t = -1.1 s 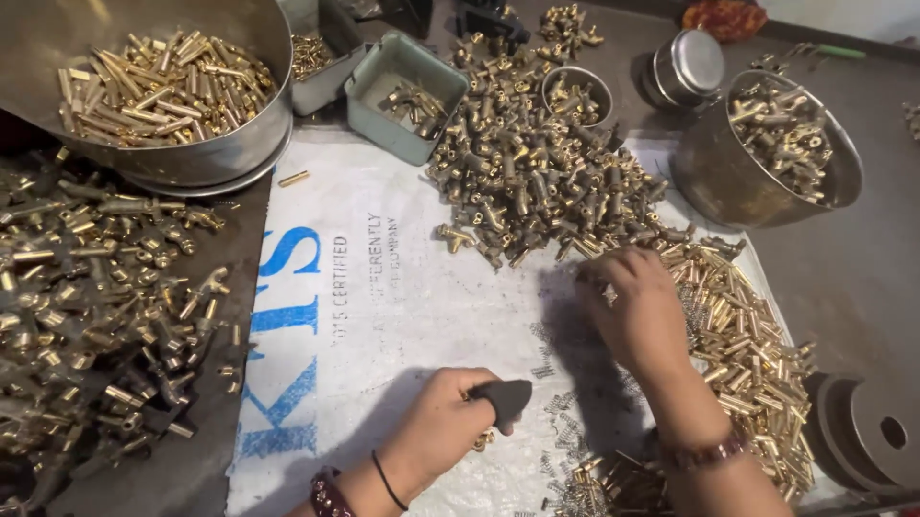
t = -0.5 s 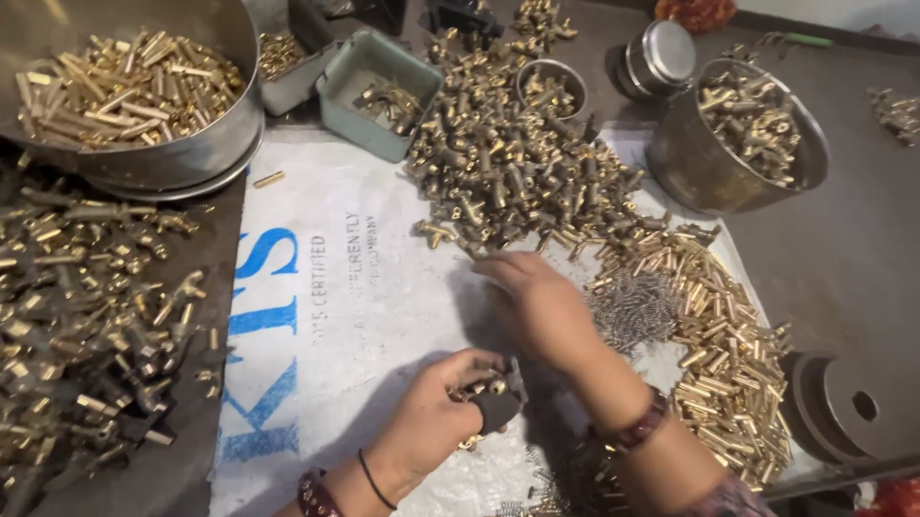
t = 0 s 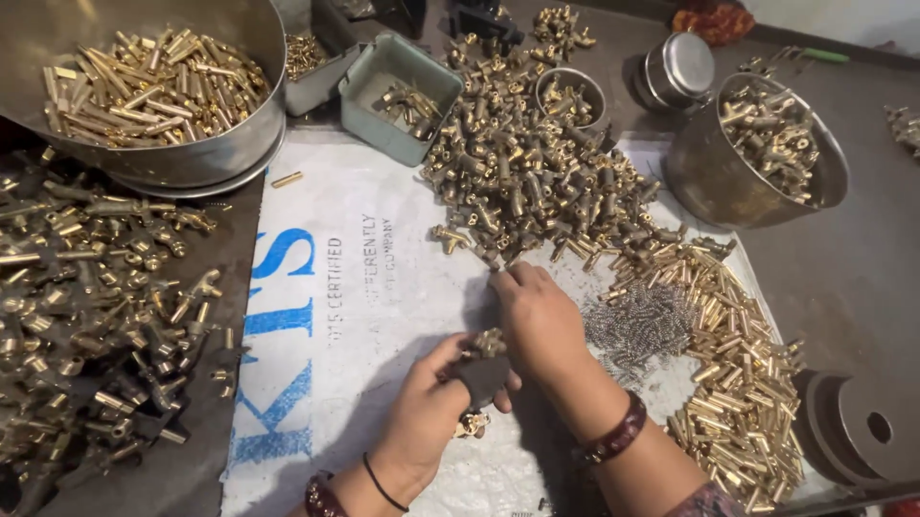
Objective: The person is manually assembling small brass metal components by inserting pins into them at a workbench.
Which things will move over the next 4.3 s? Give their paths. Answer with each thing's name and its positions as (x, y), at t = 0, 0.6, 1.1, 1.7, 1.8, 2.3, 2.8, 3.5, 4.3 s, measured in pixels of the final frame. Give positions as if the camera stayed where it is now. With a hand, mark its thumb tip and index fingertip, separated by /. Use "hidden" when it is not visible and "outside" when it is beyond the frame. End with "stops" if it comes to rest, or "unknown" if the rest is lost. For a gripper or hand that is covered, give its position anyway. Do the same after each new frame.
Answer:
bunch of brass fittings: (479, 376) (486, 398) (478, 390) (482, 398) (484, 398) (482, 402) (484, 405) (473, 394) (478, 397)
brass valve fitting: (492, 260) (515, 392) (502, 377) (498, 393) (501, 391) (499, 395) (499, 403) (497, 382) (501, 385)
left hand: (483, 371)/(501, 350) (505, 417)/(524, 383) (516, 400)/(519, 386) (517, 411)/(527, 397) (508, 416)/(520, 388) (504, 414)/(512, 391) (508, 418)/(514, 396) (516, 402)/(522, 385) (514, 408)/(522, 391)
right hand: (510, 301)/(498, 281) (538, 396)/(539, 382) (599, 301)/(595, 283) (545, 371)/(532, 347) (525, 409)/(519, 385) (530, 399)/(532, 380) (525, 403)/(524, 389) (548, 383)/(547, 353) (567, 368)/(558, 345)

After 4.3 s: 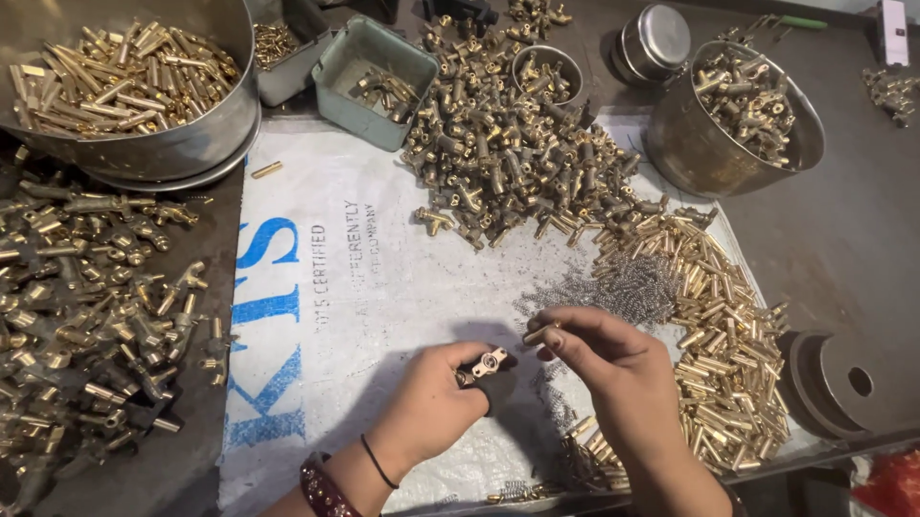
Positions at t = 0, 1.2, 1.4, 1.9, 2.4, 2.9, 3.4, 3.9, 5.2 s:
bunch of brass fittings: (467, 375) (461, 405) (457, 406) (459, 393) (461, 407) (20, 236) hidden hidden hidden
brass valve fitting: hidden hidden hidden hidden hidden hidden (472, 237) (473, 216) (485, 360)
left hand: (503, 384)/(511, 367) (481, 357)/(502, 372) (480, 358)/(499, 374) (464, 327)/(492, 357) (481, 350)/(499, 367) (68, 251)/(22, 226) (534, 393)/(540, 354) (502, 383)/(518, 374) (497, 384)/(507, 373)
right hand: (554, 342)/(545, 320) (641, 353)/(637, 336) (575, 344)/(575, 327) (535, 368)/(531, 348) (499, 383)/(508, 368) (549, 402)/(547, 387) (564, 277)/(559, 265) (469, 247)/(465, 217) (587, 251)/(594, 247)

